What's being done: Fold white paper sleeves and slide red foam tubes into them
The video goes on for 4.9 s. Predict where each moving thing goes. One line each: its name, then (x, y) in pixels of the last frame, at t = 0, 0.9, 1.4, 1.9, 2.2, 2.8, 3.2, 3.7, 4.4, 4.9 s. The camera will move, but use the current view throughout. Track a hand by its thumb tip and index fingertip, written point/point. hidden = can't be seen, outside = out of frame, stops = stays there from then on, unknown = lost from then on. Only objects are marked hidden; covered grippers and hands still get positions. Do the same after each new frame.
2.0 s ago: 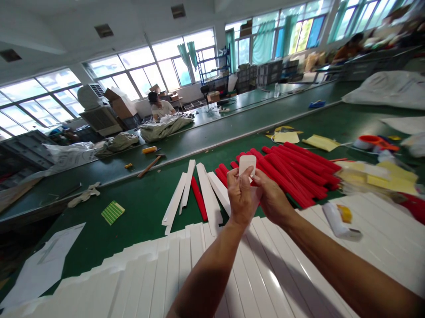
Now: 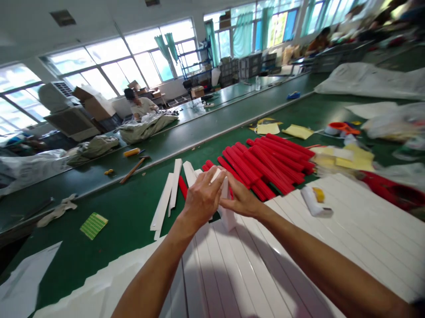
white paper sleeve: (226, 203) (227, 204) (225, 203) (222, 206) (228, 203) (229, 199) (224, 203) (231, 225) (205, 269) (200, 238)
white paper sleeve: (175, 185) (175, 185) (175, 185) (175, 185) (175, 185) (175, 185) (175, 185) (175, 185) (168, 192) (160, 180)
left hand: (219, 185)/(225, 171) (223, 186)/(228, 172) (220, 186)/(224, 172) (223, 183)/(225, 169) (232, 185)/(225, 162) (229, 188)/(226, 166) (221, 197)/(227, 176) (192, 191)/(184, 179) (170, 208)/(166, 205) (107, 204)/(121, 202)
right hand: (217, 199)/(216, 170) (325, 194)/(322, 197) (321, 210)/(324, 214) unknown

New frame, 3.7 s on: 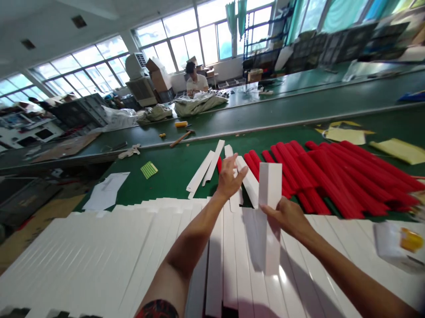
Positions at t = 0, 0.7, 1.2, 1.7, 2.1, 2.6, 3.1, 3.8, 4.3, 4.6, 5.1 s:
white paper sleeve: (270, 217) (229, 241) (231, 215) stops
white paper sleeve: (214, 161) (208, 167) (216, 152) (247, 176) (261, 208) (245, 188) (257, 176) (272, 183) (266, 187) (275, 187) (266, 182)
red foam tube bundle: hidden hidden hidden hidden hidden (263, 174) (285, 158) (424, 59) (296, 111) (280, 176) (272, 174)
left hand: (242, 171)/(236, 158) (209, 180)/(206, 176) (193, 151)/(202, 154) (213, 160)/(219, 165) (247, 157)/(247, 150) (262, 176)/(250, 170) (277, 173)/(258, 163) (297, 184)/(265, 169) (296, 186)/(267, 167) (300, 191)/(265, 170) (290, 188)/(257, 164)
right hand: (260, 205)/(272, 214) (225, 224)/(234, 238) (229, 178)/(233, 144) (248, 180)/(268, 166) (258, 216)/(245, 204) (262, 173)/(262, 173) unknown

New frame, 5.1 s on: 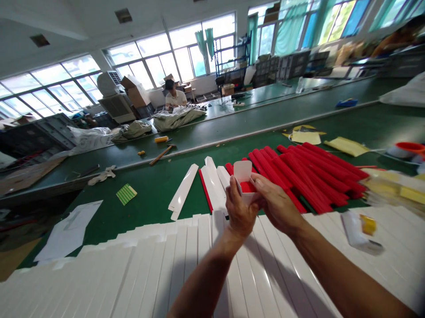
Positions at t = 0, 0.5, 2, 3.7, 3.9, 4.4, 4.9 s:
white paper sleeve: (246, 193) (249, 198) (244, 210) (243, 204) (249, 203) (250, 197) (247, 201)
left hand: (264, 198)/(232, 178) (242, 188)/(244, 184) (247, 189)/(248, 174) (243, 181)/(246, 169) (252, 188)/(256, 174) (255, 190)/(245, 165) (250, 199)/(254, 180)
right hand: (255, 181)/(245, 177) (249, 181)/(248, 177) (233, 195)/(237, 170) unknown

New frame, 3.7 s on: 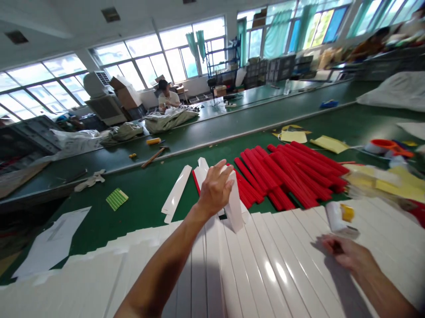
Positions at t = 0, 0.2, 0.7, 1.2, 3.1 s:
white paper sleeve: (233, 201) (239, 201) (239, 194) (236, 198) (230, 244)
left hand: (233, 179)/(235, 167) (241, 185)/(244, 172) (244, 187)/(233, 163) (239, 196)/(242, 177) unknown

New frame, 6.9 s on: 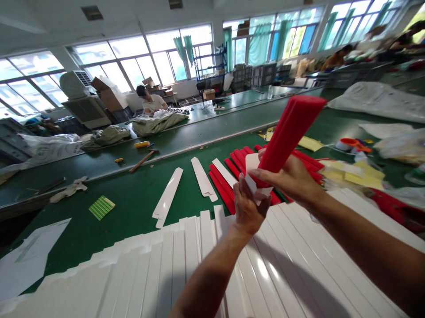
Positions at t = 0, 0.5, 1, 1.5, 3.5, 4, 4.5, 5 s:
white paper sleeve: (258, 184) (255, 187) (246, 194) (246, 200) (244, 203) (243, 203) (244, 205) (249, 199)
red foam tube bundle: (287, 137) (256, 181) hidden hidden hidden hidden hidden hidden
left hand: (272, 197)/(244, 176) (265, 196)/(240, 177) (247, 183)/(248, 178) (250, 187)/(248, 169) (248, 187)/(257, 174) (246, 188)/(256, 173) (249, 186)/(254, 172) (251, 189)/(250, 164)
right hand: (251, 169)/(255, 165) (267, 169)/(249, 176) (249, 174)/(244, 167) (260, 181)/(249, 172) unknown

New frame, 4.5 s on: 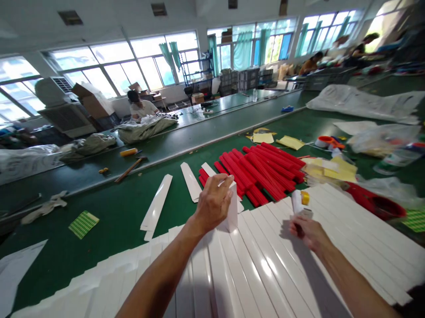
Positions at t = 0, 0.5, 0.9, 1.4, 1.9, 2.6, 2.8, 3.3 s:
white paper sleeve: (231, 208) (236, 201) (234, 199) (231, 196) (242, 246) (233, 259) stops
white paper sleeve: (156, 205) (156, 205) (156, 205) (156, 205) (158, 198) (147, 203) (153, 190) (268, 207)
left hand: (231, 190)/(235, 176) (233, 193)/(230, 169) (229, 191)/(227, 172) (227, 196)/(229, 174) (161, 212)/(148, 204) (150, 207)/(146, 207) (146, 201)/(144, 204) (235, 190)/(233, 197)
right hand: (283, 209)/(293, 214) (231, 185)/(235, 188) (226, 183)/(234, 187) (220, 202)/(230, 195) (224, 228)/(232, 231) (212, 229)/(220, 237) (222, 219)/(228, 213) (284, 226)/(274, 200)

